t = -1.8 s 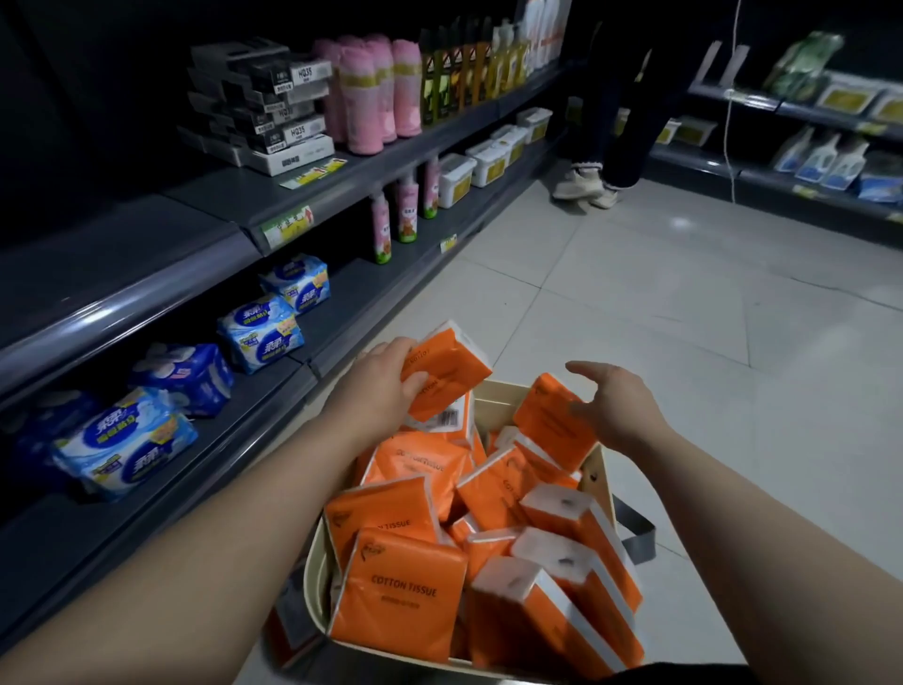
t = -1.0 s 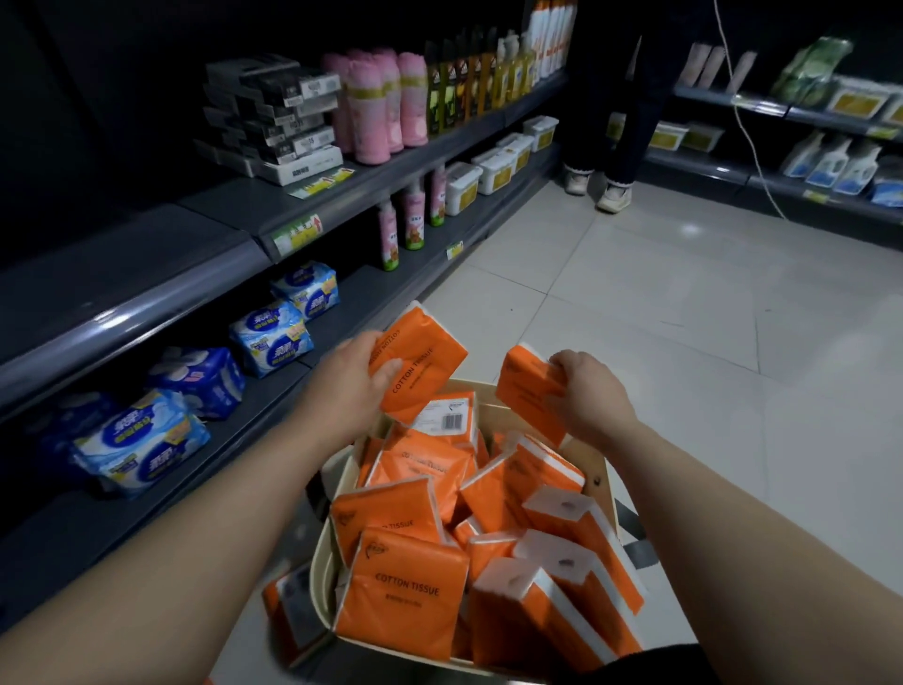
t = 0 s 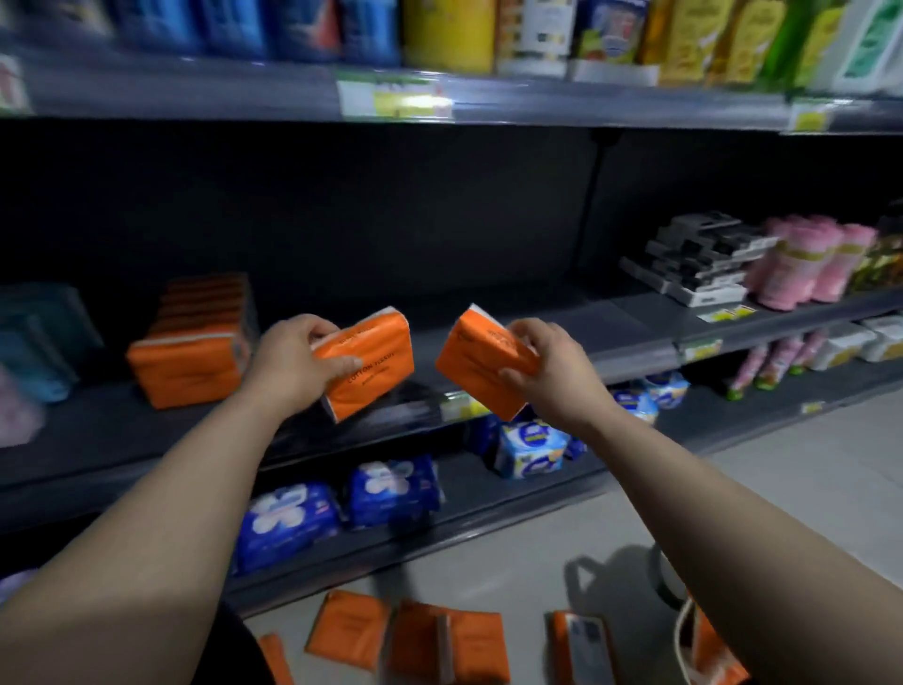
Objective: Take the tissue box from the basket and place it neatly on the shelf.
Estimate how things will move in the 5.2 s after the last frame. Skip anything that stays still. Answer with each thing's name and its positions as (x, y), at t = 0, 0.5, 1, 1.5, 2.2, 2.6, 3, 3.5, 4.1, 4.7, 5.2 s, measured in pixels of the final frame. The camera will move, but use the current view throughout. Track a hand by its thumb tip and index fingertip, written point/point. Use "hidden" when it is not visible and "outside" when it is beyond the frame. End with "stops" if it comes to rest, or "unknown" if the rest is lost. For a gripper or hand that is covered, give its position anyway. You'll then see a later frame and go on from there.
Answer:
orange tissue pack: (367, 363) (192, 388) (192, 382) (171, 384) (184, 358) stops
orange tissue pack: (487, 363) (324, 350) (291, 355) (215, 383) (147, 403) (163, 404) (167, 386) stops
orange tissue pack: hidden hidden hidden hidden hidden hidden hidden hidden hidden (764, 641) (756, 544)
left hand: (363, 359)/(344, 336) (187, 385)/(178, 358) (176, 376)/(161, 345) (143, 376)/(123, 345) (75, 353)/(76, 335) (131, 359)/(149, 369) (143, 337)/(146, 321) (358, 330)/(356, 311) (658, 464)/(651, 451) (736, 627)/(752, 612) (735, 538)/(736, 513)
right hand: (507, 373)/(506, 332) (353, 353)/(352, 320) (323, 358)/(327, 330) (262, 390)/(246, 357) (188, 401)/(185, 341) (207, 404)/(211, 353) (211, 368)/(227, 310) (416, 358)/(416, 312) (779, 501)/(779, 450) outside (868, 624)/(861, 570)

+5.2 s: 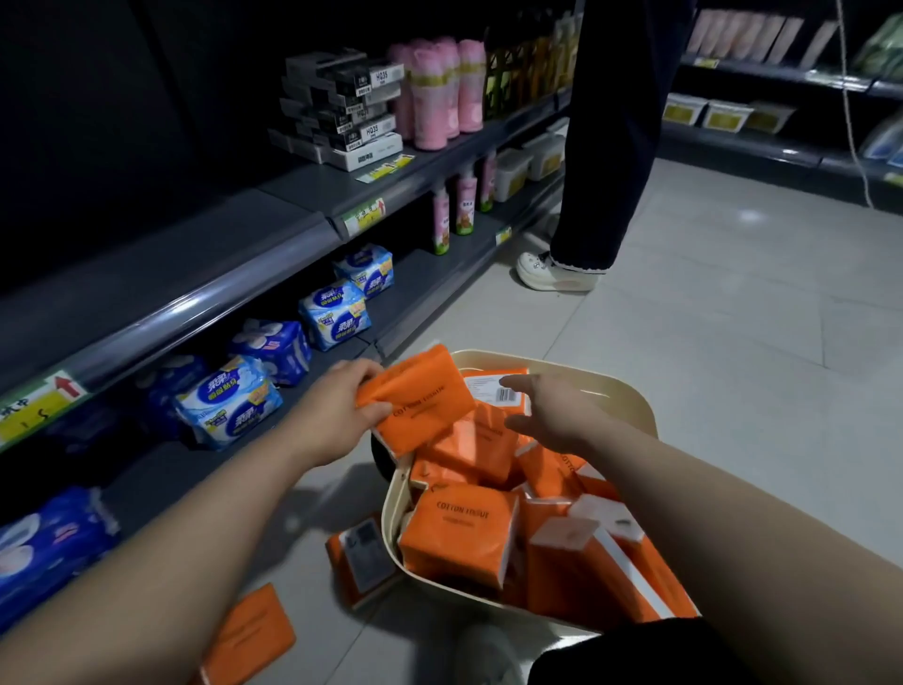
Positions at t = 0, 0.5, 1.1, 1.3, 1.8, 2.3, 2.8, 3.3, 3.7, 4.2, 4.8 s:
orange tissue pack: (416, 400) (363, 373) (285, 356) (195, 356) outside outside outside outside outside stops
orange tissue pack: (473, 442) (467, 432) (417, 404) (328, 366) outside outside outside outside outside outside outside
left hand: (392, 406)/(390, 380) (336, 374)/(331, 356) (239, 364)/(231, 343) (129, 361)/(124, 329) outside outside outside outside unknown
right hand: (507, 418)/(502, 373) (471, 433)/(472, 385) (415, 396)/(428, 366) (324, 353)/(361, 328) outside outside outside outside outside outside outside

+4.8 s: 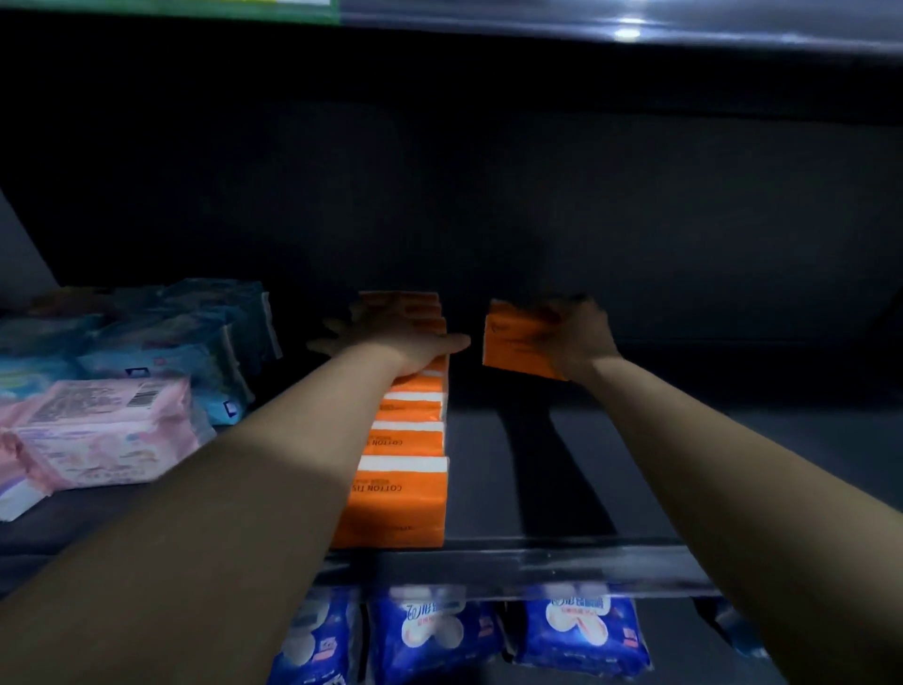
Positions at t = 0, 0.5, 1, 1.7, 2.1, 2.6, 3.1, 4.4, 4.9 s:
orange tissue pack: (525, 340) (495, 328) (491, 328) (497, 311) stops
left hand: (486, 338)/(409, 306) (448, 343)/(408, 297) (449, 344)/(412, 301) (708, 461)/(655, 423) outside outside outside outside (880, 555)/(793, 539)
right hand: (534, 335)/(525, 307) (535, 319)/(517, 284) (532, 326)/(525, 287) (797, 486)/(807, 399) outside unknown

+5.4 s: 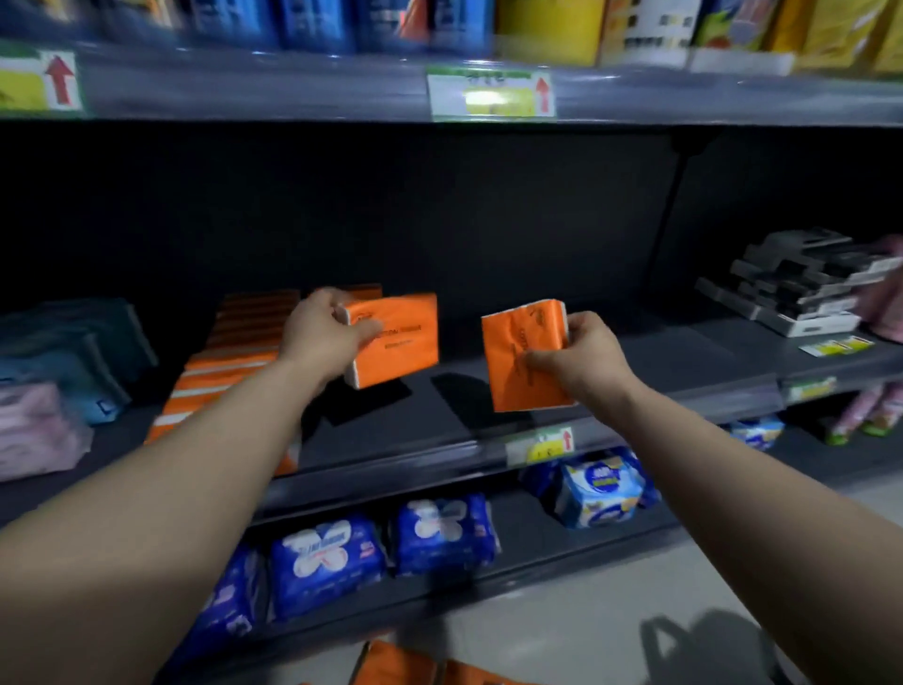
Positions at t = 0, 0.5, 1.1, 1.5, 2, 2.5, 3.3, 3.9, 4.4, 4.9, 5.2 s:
orange tissue pack: (394, 338) (357, 322) (355, 319) (347, 301) stops
orange tissue pack: (528, 356) (456, 316) (422, 313) (371, 323) (355, 331) (361, 315) stops
left hand: (379, 321)/(357, 301) (343, 316)/(334, 296) (322, 307)/(323, 291) (310, 291)/(301, 296) (297, 302)/(297, 307) (396, 338)/(382, 325) outside/(901, 587) outside/(896, 659) outside outside outside
right hand: (519, 355)/(551, 330) (459, 318)/(474, 298) (424, 317)/(429, 293) (379, 325)/(372, 299) (364, 323)/(360, 283) (464, 365)/(458, 319) outside outside outside outside outside

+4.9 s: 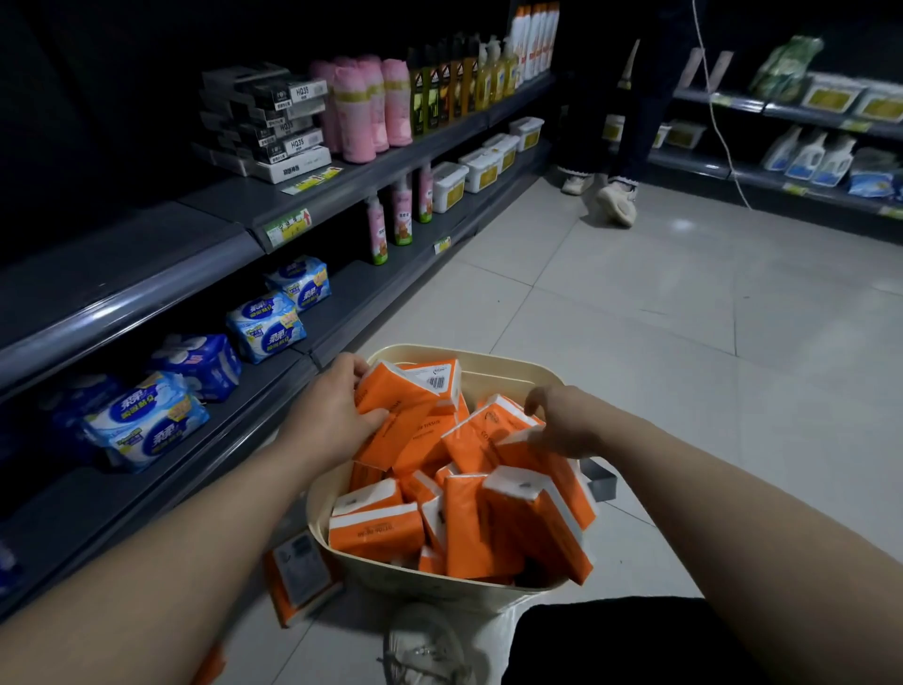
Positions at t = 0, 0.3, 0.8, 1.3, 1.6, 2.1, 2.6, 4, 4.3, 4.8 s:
orange tissue pack: (394, 410) (371, 404) (197, 384) outside outside outside outside outside outside hidden
orange tissue pack: (547, 466) (528, 419) (397, 354) (10, 329) outside outside outside outside stops
left hand: (391, 409)/(372, 370) (373, 392)/(354, 359) (194, 363)/(171, 323) outside outside outside outside outside outside (338, 414)/(334, 381)
right hand: (524, 435)/(527, 415) (543, 382)/(523, 386) (385, 351)/(373, 293) outside outside outside outside outside outside (436, 402)/(425, 359)

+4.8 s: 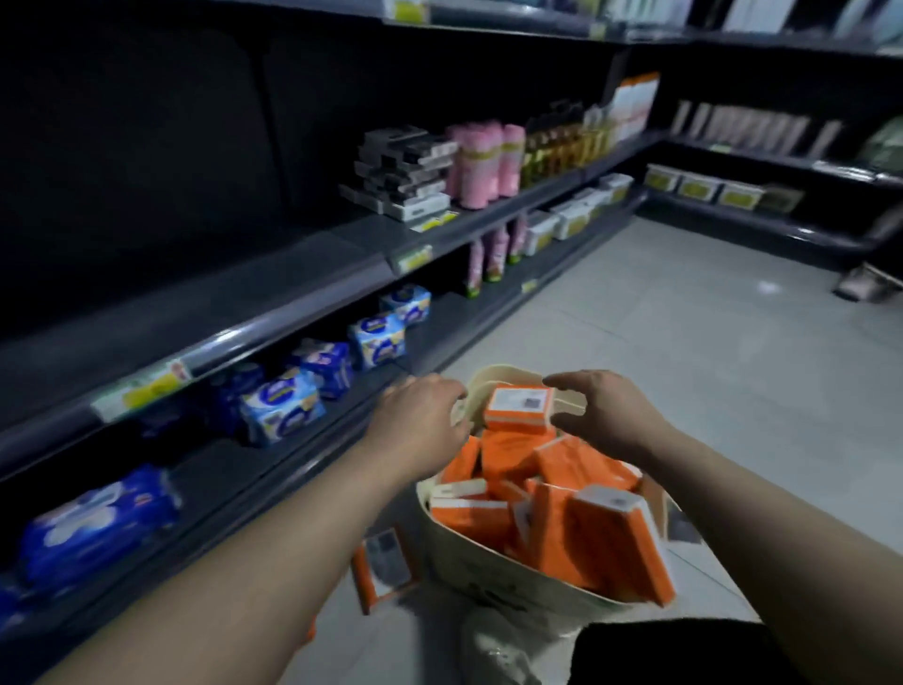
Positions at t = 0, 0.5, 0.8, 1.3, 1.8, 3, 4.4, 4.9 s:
orange tissue pack: (557, 534) (572, 533) (570, 535) (558, 464) (490, 421) (232, 356) outside outside
orange tissue pack: (622, 544) (622, 544) (622, 544) (615, 539) (584, 550) (398, 368) outside outside
left hand: (474, 416)/(467, 389) (558, 512)/(555, 490) (558, 506)/(553, 488) (530, 445)/(516, 421) (452, 421)/(453, 396) (195, 323)/(183, 305) outside outside
right hand: (552, 420)/(541, 381) (651, 472)/(642, 435) (645, 488)/(636, 444) (620, 524)/(622, 461) (565, 539)/(555, 490) (394, 360)/(408, 342) outside outside

